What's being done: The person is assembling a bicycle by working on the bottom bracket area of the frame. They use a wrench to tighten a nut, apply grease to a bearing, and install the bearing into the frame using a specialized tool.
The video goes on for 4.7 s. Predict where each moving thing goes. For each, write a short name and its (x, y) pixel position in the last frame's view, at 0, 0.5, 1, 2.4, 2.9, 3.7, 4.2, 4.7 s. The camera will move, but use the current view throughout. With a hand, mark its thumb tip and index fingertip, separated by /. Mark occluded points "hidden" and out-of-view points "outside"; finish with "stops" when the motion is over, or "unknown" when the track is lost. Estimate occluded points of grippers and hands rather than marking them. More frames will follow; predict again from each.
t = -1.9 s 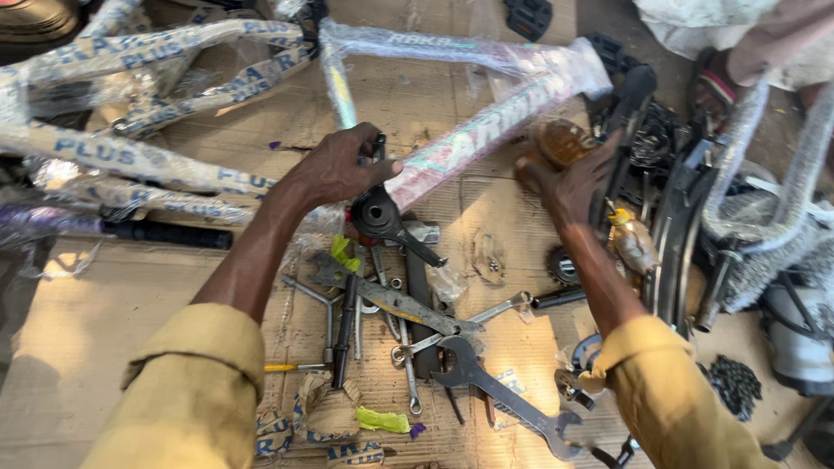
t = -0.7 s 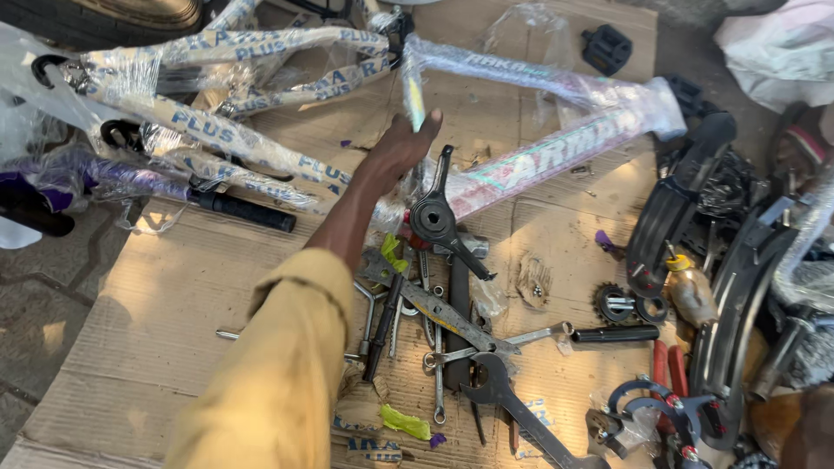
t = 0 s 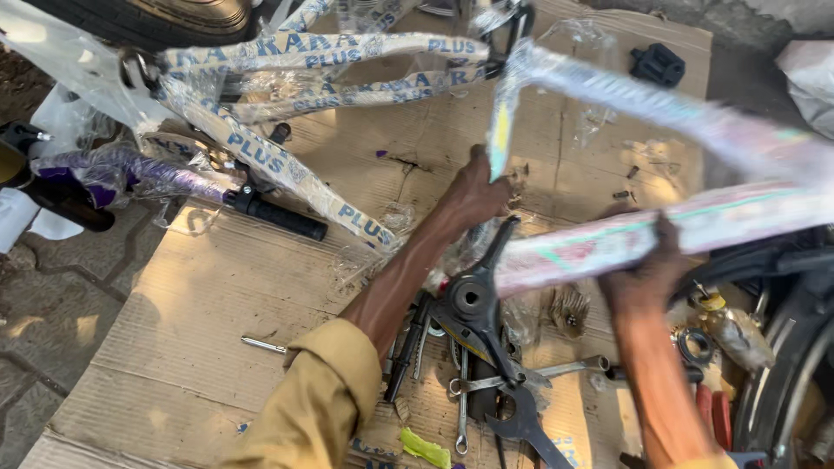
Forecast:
plastic-wrapped bicycle frame: (500, 133) outside outside (747, 88) (718, 207) (559, 259) (422, 195) (427, 147)
left hand: (513, 180)/(487, 150) outside outside outside (562, 11)/outside (338, 256)/(329, 214) (212, 198)/(220, 188) (295, 167)/(282, 166)
right hand: (665, 215)/(647, 207) outside (833, 76)/outside (763, 160)/(797, 153) (758, 236)/(783, 229) unknown

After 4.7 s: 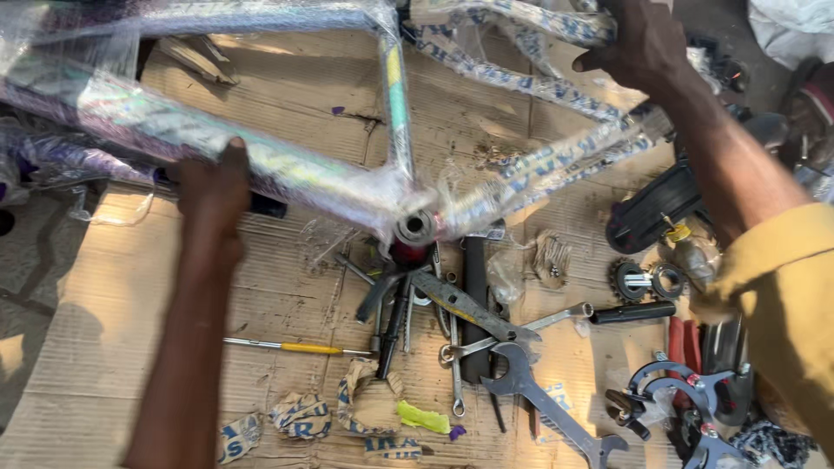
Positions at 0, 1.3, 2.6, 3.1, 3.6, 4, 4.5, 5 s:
plastic-wrapped bicycle frame: (397, 104) (410, 106) (408, 112) (410, 120) (413, 124) (411, 132) (406, 128) (409, 86)
left hand: (241, 137)/(224, 136) (379, 187)/(398, 177) (392, 163)/(378, 183) (395, 163)/(377, 185) (426, 202)/(412, 177) (444, 242)/(415, 216) (391, 265)/(384, 271) (394, 234)/(392, 277)
right hand: (582, 65)/(604, 1) (430, 162)/(432, 148) (453, 234)/(410, 228) (419, 239)/(420, 228) (469, 246)/(472, 226) (515, 341)/(527, 325) (483, 276)/(482, 267) (468, 273)/(468, 274)

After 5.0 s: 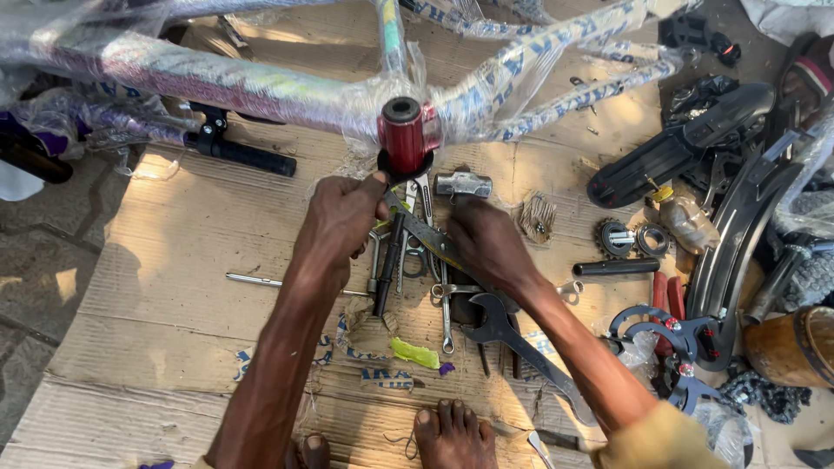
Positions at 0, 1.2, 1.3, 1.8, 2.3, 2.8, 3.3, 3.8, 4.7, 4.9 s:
plastic-wrapped bicycle frame: (391, 42) (391, 77) (396, 82) (392, 95) stops
silver groove-joint pliers: hidden (584, 202) (598, 189) (478, 258) (468, 242) (462, 249) (435, 258) (412, 261) (383, 262) (387, 260)
flat grey multi-spanner: (440, 245) (450, 341) stops
left hand: (380, 182)/(379, 222) (381, 207)/(364, 232) (376, 195)/(362, 216) (474, 210)/(472, 213) (442, 205)/(448, 203) (441, 217)/(443, 212) (426, 225)/(432, 227) (406, 224)/(411, 223) (386, 214)/(392, 221) (384, 212)/(390, 220)
right hand: (454, 226)/(454, 229) (577, 219)/(572, 199) (624, 189)/(594, 179) (466, 269)/(450, 252) (464, 282)/(456, 259) (453, 296)/(438, 268) (421, 318)/(408, 291) (408, 295)/(384, 283) (356, 280)/(320, 278) (365, 281)/(332, 284)

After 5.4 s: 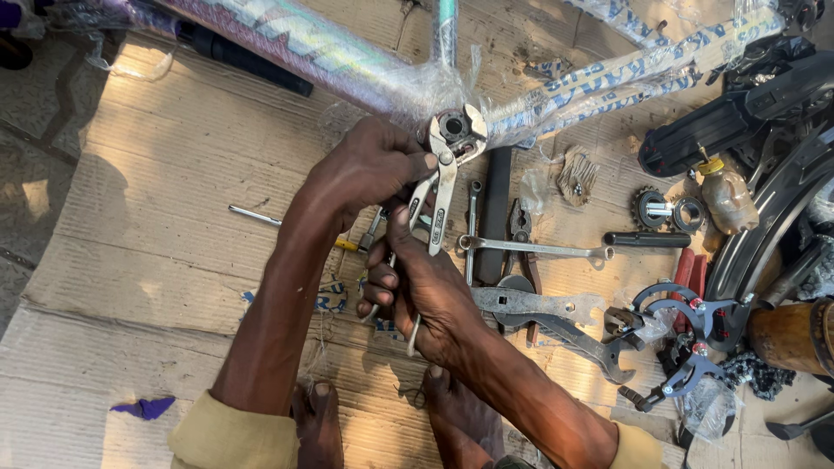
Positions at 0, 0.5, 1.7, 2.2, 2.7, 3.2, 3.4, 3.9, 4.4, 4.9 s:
plastic-wrapped bicycle frame: (446, 16) (448, 3) (465, 3) (459, 6) (462, 18) (455, 7) (450, 9) (454, 8) outside outside
silver groove-joint pliers: (430, 215) (505, 214) (471, 205) (453, 204) (457, 203) (470, 206) (479, 204) (485, 209) (482, 208) (472, 206)
left hand: (432, 164)/(429, 172) (409, 51)/(381, 72) (420, 42)/(390, 67) (414, 46)/(388, 67) (421, 46)/(392, 63) (416, 48)/(387, 72) (418, 50)/(386, 76) (419, 53)/(388, 80) (426, 49)/(394, 74) (425, 50)/(395, 75)
right hand: (408, 210)/(381, 260) (498, 246)/(489, 271) (441, 226)/(452, 264) (422, 219)/(420, 261) (436, 222)/(429, 251) (442, 222)/(450, 258) (445, 234)/(481, 261) (454, 241)/(483, 263) (443, 244)/(473, 264) (440, 236)/(439, 262)

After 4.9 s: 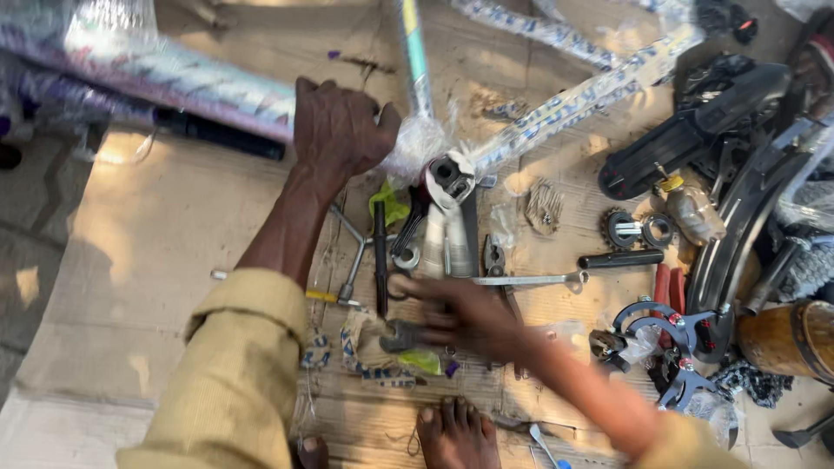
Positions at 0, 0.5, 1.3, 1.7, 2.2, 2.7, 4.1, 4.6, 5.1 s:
plastic-wrapped bicycle frame: (416, 59) (411, 60) (420, 60) (419, 66) (413, 89) (421, 98) (422, 80) (421, 73) (416, 63)
silver groove-joint pliers: (446, 245) (433, 245) (462, 242) (495, 240) (479, 234) (484, 241) (422, 248) (427, 249) (429, 243)
right hand: (418, 277)/(421, 301) (402, 281)/(440, 299) (429, 276)/(448, 297) (477, 280)/(510, 300) (450, 287)/(491, 292) (460, 291)/(500, 302) (376, 273)/(399, 299) (385, 278)/(394, 301) (401, 268)/(408, 295)

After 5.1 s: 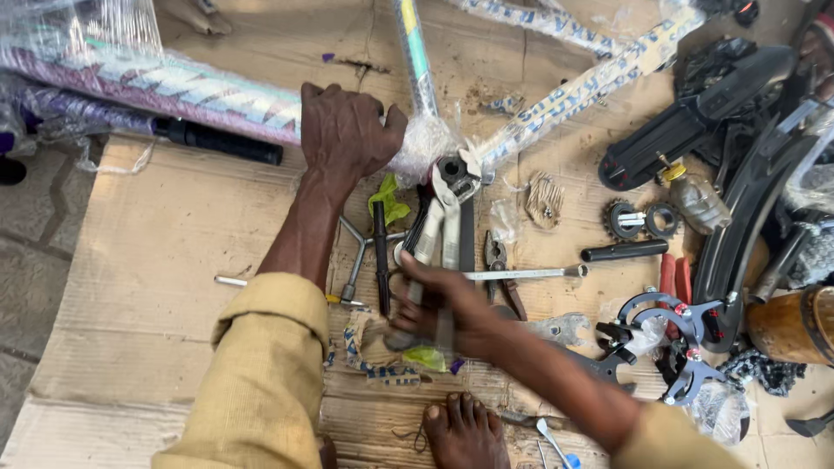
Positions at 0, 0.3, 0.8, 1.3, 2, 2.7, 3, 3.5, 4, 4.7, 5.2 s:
silver groove-joint pliers: (439, 238) (503, 228) (493, 233) (480, 233) (486, 226) (443, 234) (482, 230) (463, 236) (442, 242) (484, 231) (470, 232)
right hand: (413, 265)/(421, 290) (492, 266)/(521, 286) (480, 277)/(511, 289) (453, 272)/(465, 292) (466, 272)/(503, 287) (399, 263)/(418, 285) (457, 287)/(497, 291) (425, 280)/(455, 294) (407, 280)/(441, 295) (465, 285)/(497, 290) (439, 276)/(482, 283)

